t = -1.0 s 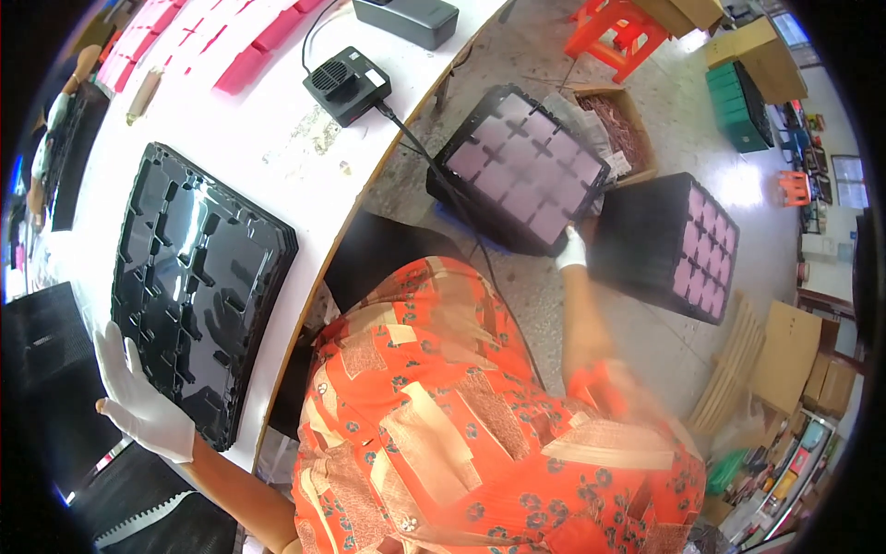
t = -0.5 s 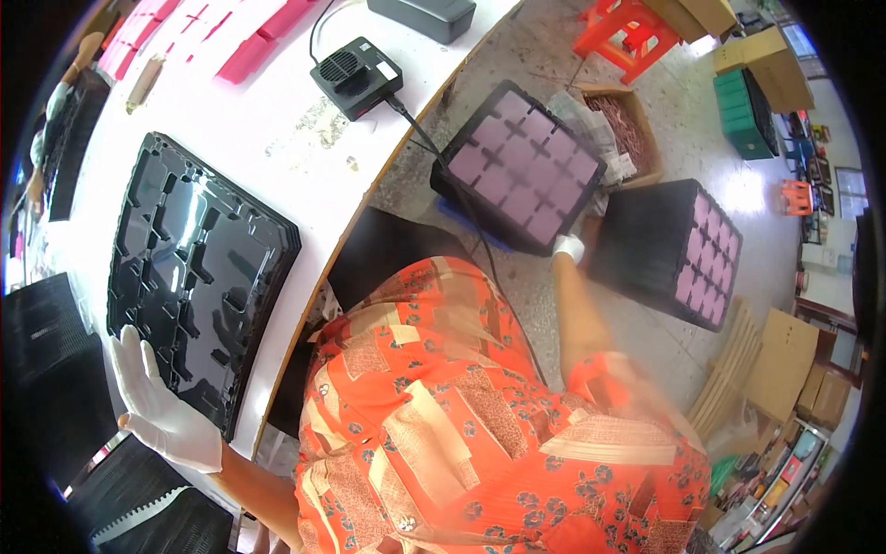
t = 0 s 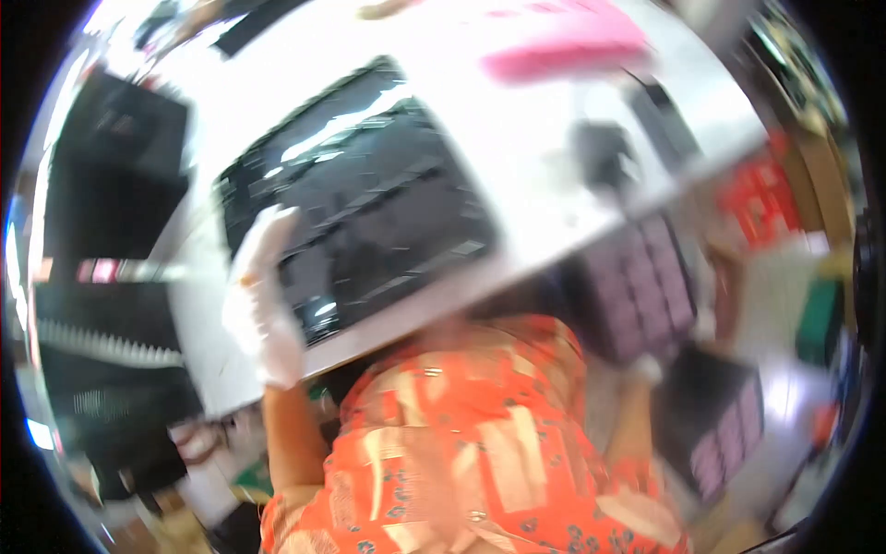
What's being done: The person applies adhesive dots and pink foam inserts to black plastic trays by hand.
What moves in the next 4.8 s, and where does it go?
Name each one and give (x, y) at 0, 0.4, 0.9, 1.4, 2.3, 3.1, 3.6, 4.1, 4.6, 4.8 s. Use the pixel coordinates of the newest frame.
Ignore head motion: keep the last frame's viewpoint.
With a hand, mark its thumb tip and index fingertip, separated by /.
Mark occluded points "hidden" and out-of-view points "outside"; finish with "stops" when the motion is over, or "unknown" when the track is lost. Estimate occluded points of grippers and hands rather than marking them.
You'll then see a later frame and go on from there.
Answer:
white strip of adhesive tabs: (111, 348) (111, 348) (111, 348) (163, 365) (196, 399) (209, 407) (222, 423) (210, 423) (217, 411) (221, 406)
left hand: (234, 277)/(268, 215) (253, 288)/(269, 258) (189, 393)/(189, 390) (205, 360)/(215, 343) (198, 378)/(223, 344) (253, 384)/(266, 374) (237, 385)/(248, 382) (258, 392)/(276, 390) (266, 393)/(275, 395) (268, 386)/(278, 392)
right hand: (645, 353)/(643, 357) (747, 231)/(740, 222) (555, 155)/(571, 143) (608, 137)/(591, 117) (271, 396)/(275, 388) (268, 373)/(280, 383) (293, 412)/(297, 402) (302, 416)/(311, 412) (290, 383)/(297, 379) (293, 379)/(291, 370)

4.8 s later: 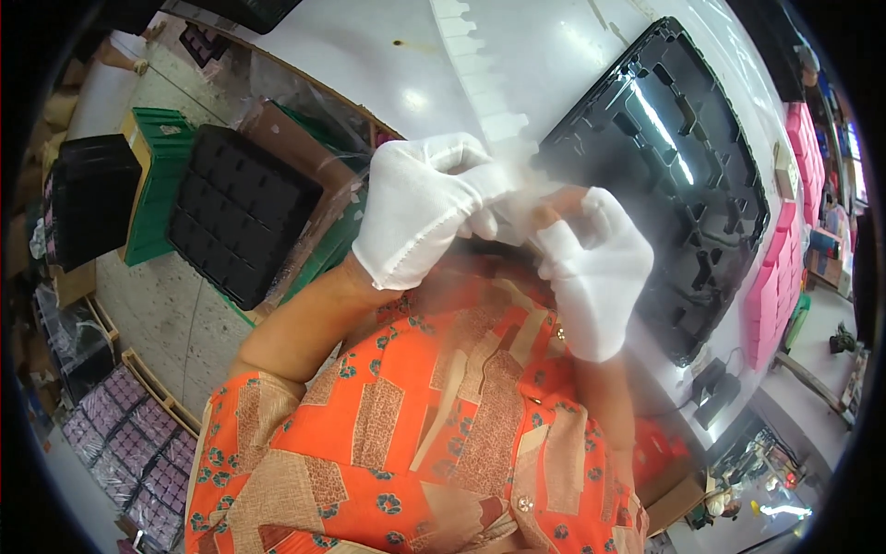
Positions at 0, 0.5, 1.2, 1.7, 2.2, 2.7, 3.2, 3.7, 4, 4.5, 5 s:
white strip of adhesive tabs: (493, 118) (474, 90) (490, 92) (445, 94) (474, 90) (558, 98) (600, 91) (622, 94) (619, 97) stops
left hand: (507, 171)/(502, 190) (481, 166)/(486, 179) (481, 159)/(478, 174) (462, 143)/(460, 169) (498, 140)/(490, 159) (559, 132)/(581, 91) (602, 144)/(595, 137) (588, 143)/(563, 136) (584, 146)/(563, 138) stops
right hand: (539, 212)/(544, 200) (634, 183)/(644, 181) (615, 165)/(628, 165) (530, 254)/(545, 248) (527, 239)/(568, 166) (600, 237)/(602, 236) (630, 186)/(639, 194) (620, 171)/(637, 188) (622, 172)/(639, 186) (620, 171)/(639, 184) (617, 168)/(646, 177)

